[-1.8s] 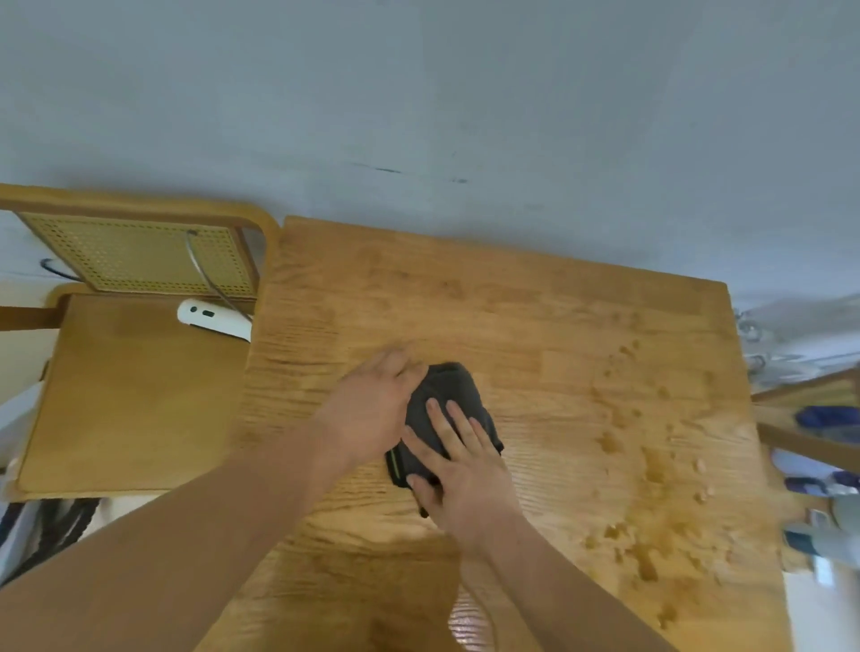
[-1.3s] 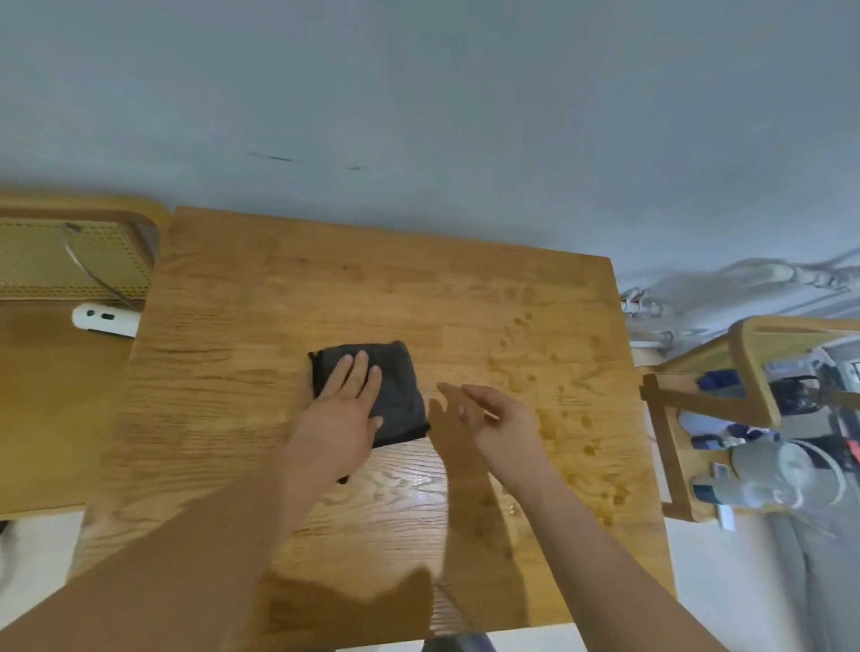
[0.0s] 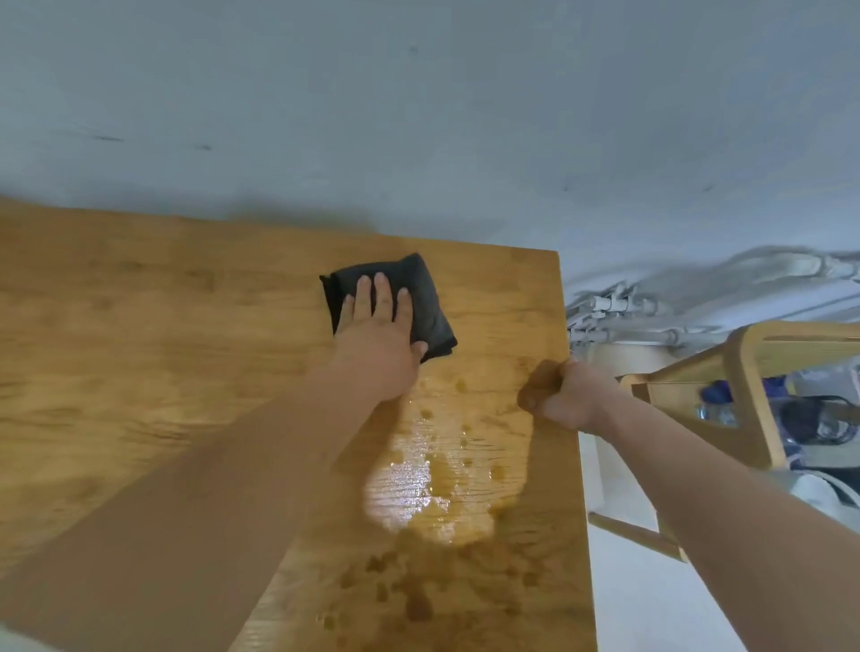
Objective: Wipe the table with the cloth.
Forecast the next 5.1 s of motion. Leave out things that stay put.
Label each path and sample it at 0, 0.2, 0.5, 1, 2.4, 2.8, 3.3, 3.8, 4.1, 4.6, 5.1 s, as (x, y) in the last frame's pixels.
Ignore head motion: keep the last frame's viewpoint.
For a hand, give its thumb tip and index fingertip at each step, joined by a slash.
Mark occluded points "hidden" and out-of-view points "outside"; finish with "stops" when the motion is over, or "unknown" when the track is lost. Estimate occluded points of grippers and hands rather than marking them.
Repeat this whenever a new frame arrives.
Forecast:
dark gray folded cloth: (391, 308) (433, 365) (399, 296) (466, 288) (408, 328) (372, 387) (441, 386) (512, 366) (509, 454) (588, 620) outside
left hand: (418, 337)/(401, 286) (446, 403)/(452, 347) (417, 321)/(410, 275) (488, 323)/(481, 273) (434, 366)/(423, 322) (403, 422)/(382, 374) (473, 424)/(458, 376) (527, 405)/(525, 361) (490, 489)/(514, 451) outside/(595, 607) outside/(586, 641)
right hand: (524, 402)/(543, 399) (557, 407)/(551, 386) (551, 397)/(558, 377) (549, 394)/(567, 399) (563, 393)/(563, 411) (567, 454)/(563, 453) (555, 464)/(565, 459) (557, 465)/(558, 460) (572, 465)/(585, 459) (662, 622)/(637, 638) (632, 648)/(626, 651)

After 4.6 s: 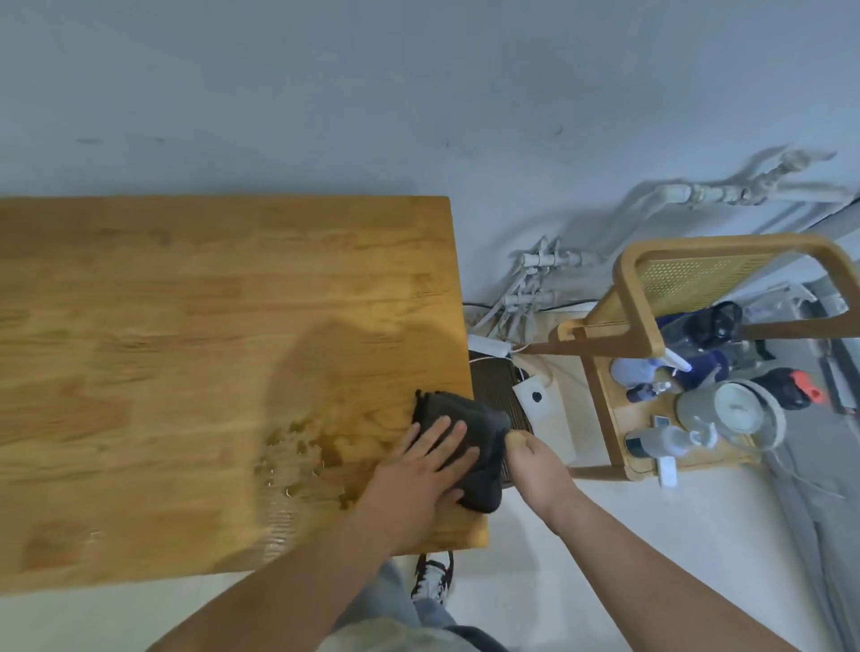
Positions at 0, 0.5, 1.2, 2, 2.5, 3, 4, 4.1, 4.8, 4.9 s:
dark gray folded cloth: (461, 448) (450, 482) (267, 510) (335, 448) (375, 467) (423, 465) (325, 496) (337, 470) (289, 440) (262, 454)
left hand: (459, 484)/(472, 443) (445, 519)/(464, 468) (238, 588)/(252, 549) (308, 492)/(338, 463) (369, 530)/(380, 486) (476, 521)/(444, 459) (287, 490)/(323, 433) (271, 446)/(294, 384) (325, 464)/(308, 419) (305, 471)/(278, 433)
right hand: (513, 436)/(497, 453) (492, 459)/(492, 468) (396, 469)/(422, 428) (407, 464)/(431, 407) (432, 465)/(445, 427) (501, 483)/(497, 467) (351, 451)/(373, 469) (380, 435)/(395, 434) (442, 481)/(441, 437) (445, 486)/(441, 439)

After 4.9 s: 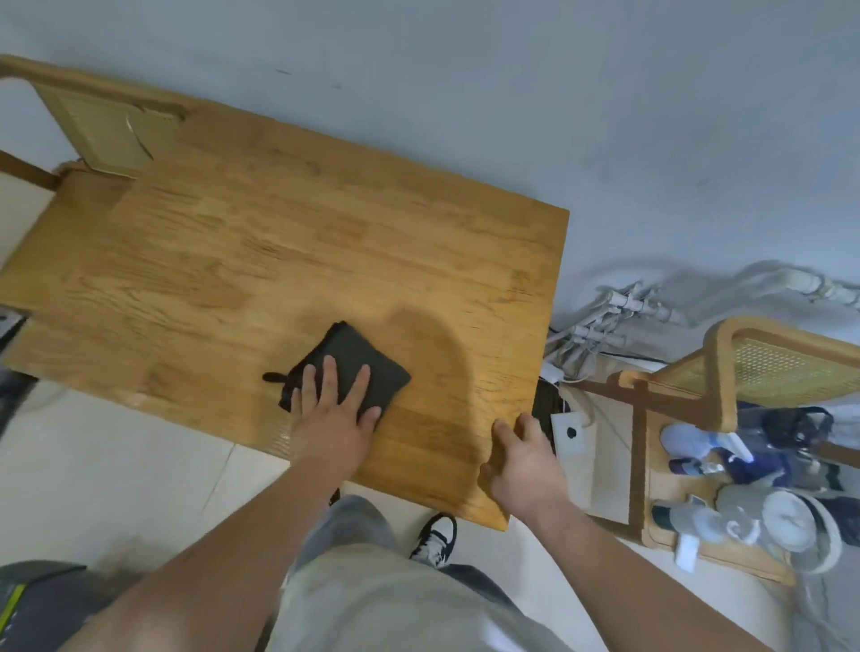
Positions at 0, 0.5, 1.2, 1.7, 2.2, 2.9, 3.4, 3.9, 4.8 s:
dark gray folded cloth: (344, 375) (405, 423) (387, 409) (496, 435) (476, 368) (531, 215) (527, 204) (498, 395) (387, 205)
left hand: (374, 403)/(361, 363) (415, 464)/(422, 423) (399, 449)/(404, 411) (480, 459)/(508, 437) (445, 387)/(477, 382) (530, 235)/(548, 224) (533, 229)/(543, 213) (473, 425)/(502, 414) (396, 229)/(410, 212)
right hand: (487, 464)/(494, 423) (507, 465)/(506, 432) (510, 458)/(504, 420) (573, 423)/(558, 414) (547, 321)/(536, 328) (539, 304)/(549, 296) (538, 305)/(559, 299) (570, 342)/(561, 357) (436, 304)/(469, 250)

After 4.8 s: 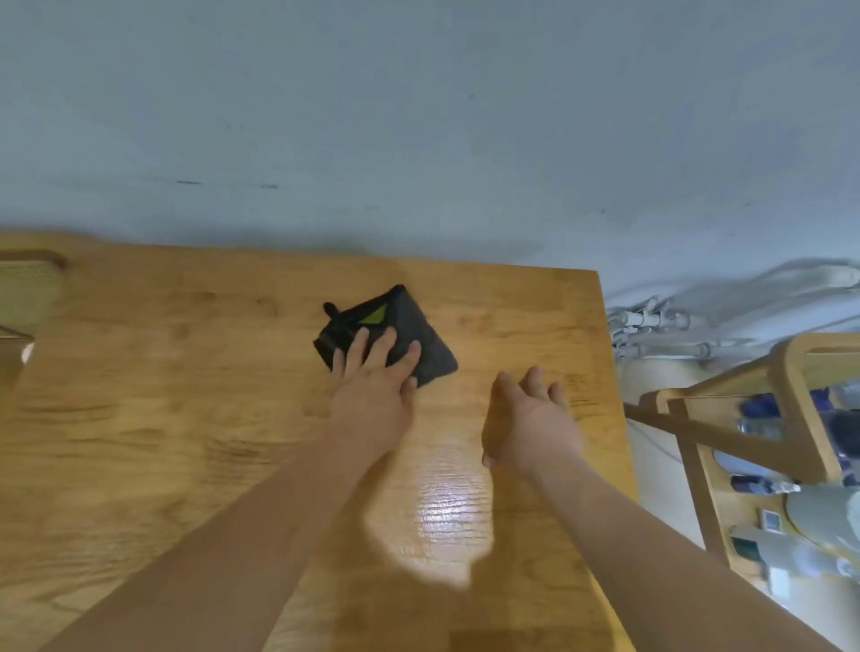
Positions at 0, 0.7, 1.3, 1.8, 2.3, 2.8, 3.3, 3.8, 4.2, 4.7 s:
dark gray folded cloth: (386, 341) (439, 287) (426, 372) outside outside (286, 626) (311, 513) (328, 424) (271, 324) (242, 367)
left hand: (409, 374)/(417, 340) (439, 315)/(457, 295) (430, 408)/(445, 377) outside outside outside/(305, 645) (275, 544)/(329, 534) (293, 454)/(335, 449) (265, 361)/(295, 334) (222, 410)/(257, 387)
right hand: (490, 460)/(506, 369) (495, 453)/(505, 364) (515, 487)/(520, 476) outside outside (367, 613)/(377, 547) (356, 559)/(376, 499) (348, 457)/(380, 407) (291, 417)/(313, 359) (286, 418)/(316, 357)

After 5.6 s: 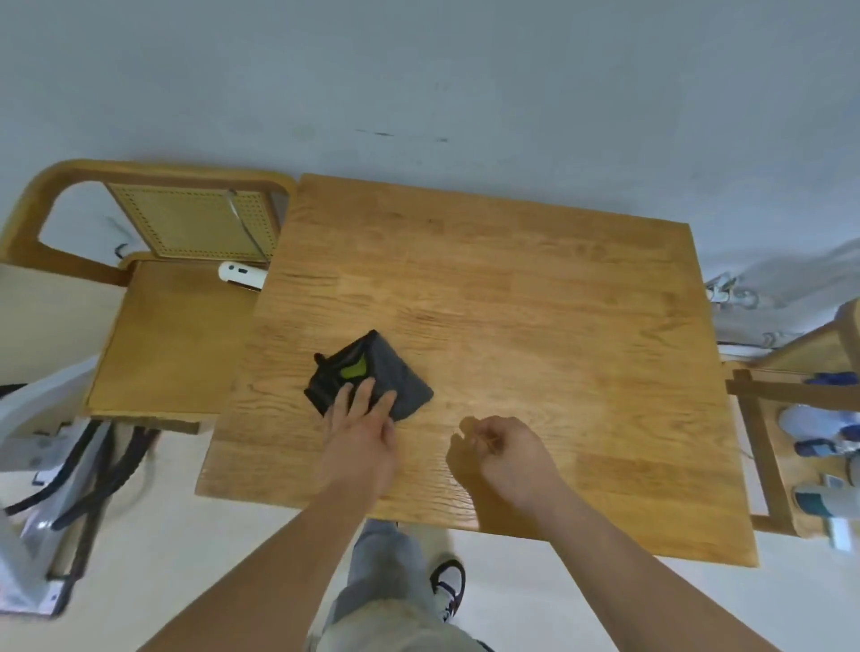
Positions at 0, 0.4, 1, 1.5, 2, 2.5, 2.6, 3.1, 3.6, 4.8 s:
dark gray folded cloth: (368, 380) (280, 443) (345, 377) (347, 300) (441, 315) (343, 300) (320, 303) (402, 202) (332, 180) (211, 424)
left hand: (386, 418)/(392, 391) (286, 484)/(297, 458) (347, 410)/(362, 387) (345, 336)/(362, 315) (402, 317)/(425, 305) (272, 278)/(295, 256) (265, 258)/(287, 252) (291, 276)/(292, 222) (287, 279)/(293, 222) (216, 450)/(209, 438)
right hand: (478, 441)/(467, 437) (407, 469)/(398, 460) (443, 417)/(440, 382) (442, 345)/(436, 313) (434, 329)/(439, 310) (319, 316)/(323, 294) (296, 323)/(297, 299) (381, 212)/(393, 194) (307, 188)/(318, 170) (272, 394)/(254, 396)

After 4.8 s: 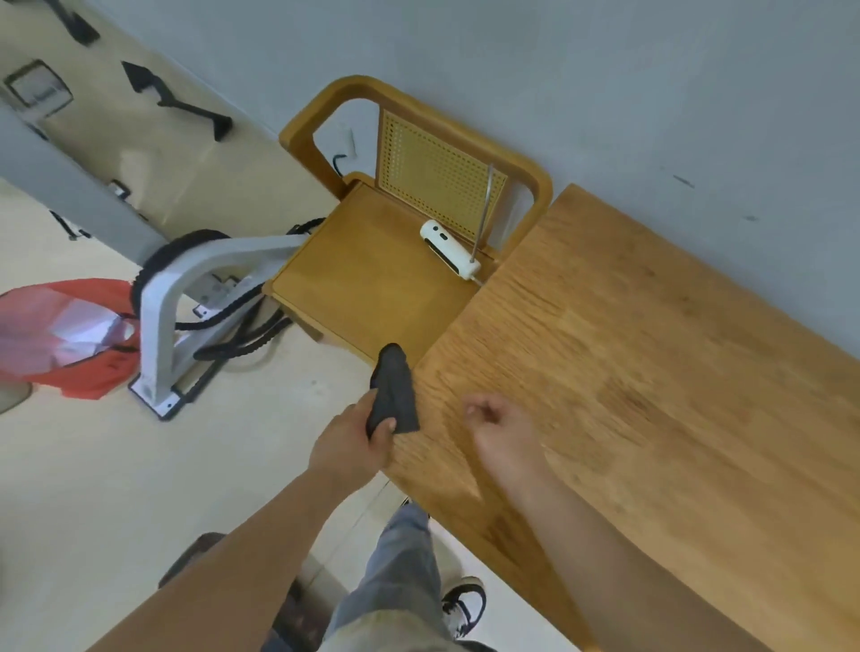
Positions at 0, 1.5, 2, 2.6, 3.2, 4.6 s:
dark gray folded cloth: (392, 390) (530, 235) (604, 198) (609, 203) (630, 221) (825, 346)
left hand: (390, 419)/(382, 398) (541, 236)/(516, 242) (621, 193)/(589, 198) (611, 200)/(601, 209) (632, 225)/(642, 210) (856, 347)/(813, 330)
right hand: (473, 406)/(456, 398) (609, 296)/(633, 242) (610, 295)/(643, 235) (606, 294)/(643, 234) (654, 273)/(695, 263) outside

